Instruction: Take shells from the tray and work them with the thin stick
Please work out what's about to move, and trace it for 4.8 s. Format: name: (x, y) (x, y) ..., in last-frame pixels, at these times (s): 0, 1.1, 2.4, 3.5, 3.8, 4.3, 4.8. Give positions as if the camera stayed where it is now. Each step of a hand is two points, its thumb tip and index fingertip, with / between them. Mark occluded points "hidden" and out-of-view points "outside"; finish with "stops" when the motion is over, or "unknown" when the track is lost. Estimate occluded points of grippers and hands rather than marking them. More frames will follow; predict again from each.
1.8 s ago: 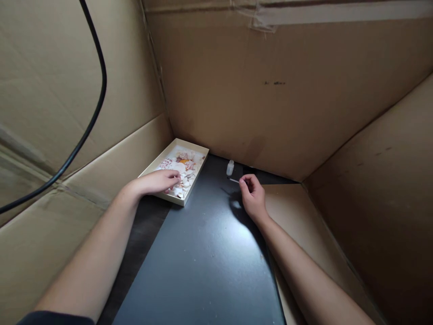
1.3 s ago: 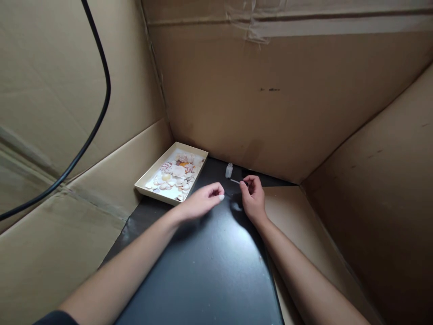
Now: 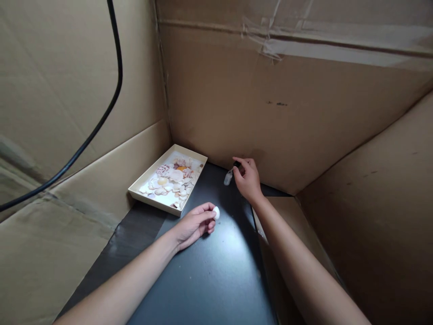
small white seashell: (216, 213) (216, 214) (226, 186) stops
thin stick applicator: (233, 169) (231, 171) (236, 183) (233, 189) stops
left hand: (218, 214)/(213, 213) (218, 214)/(213, 214) (225, 187)/(224, 185) stops
right hand: (235, 167)/(232, 158) (233, 171)/(230, 164) (243, 184)/(242, 182) (237, 188)/(239, 186) stops

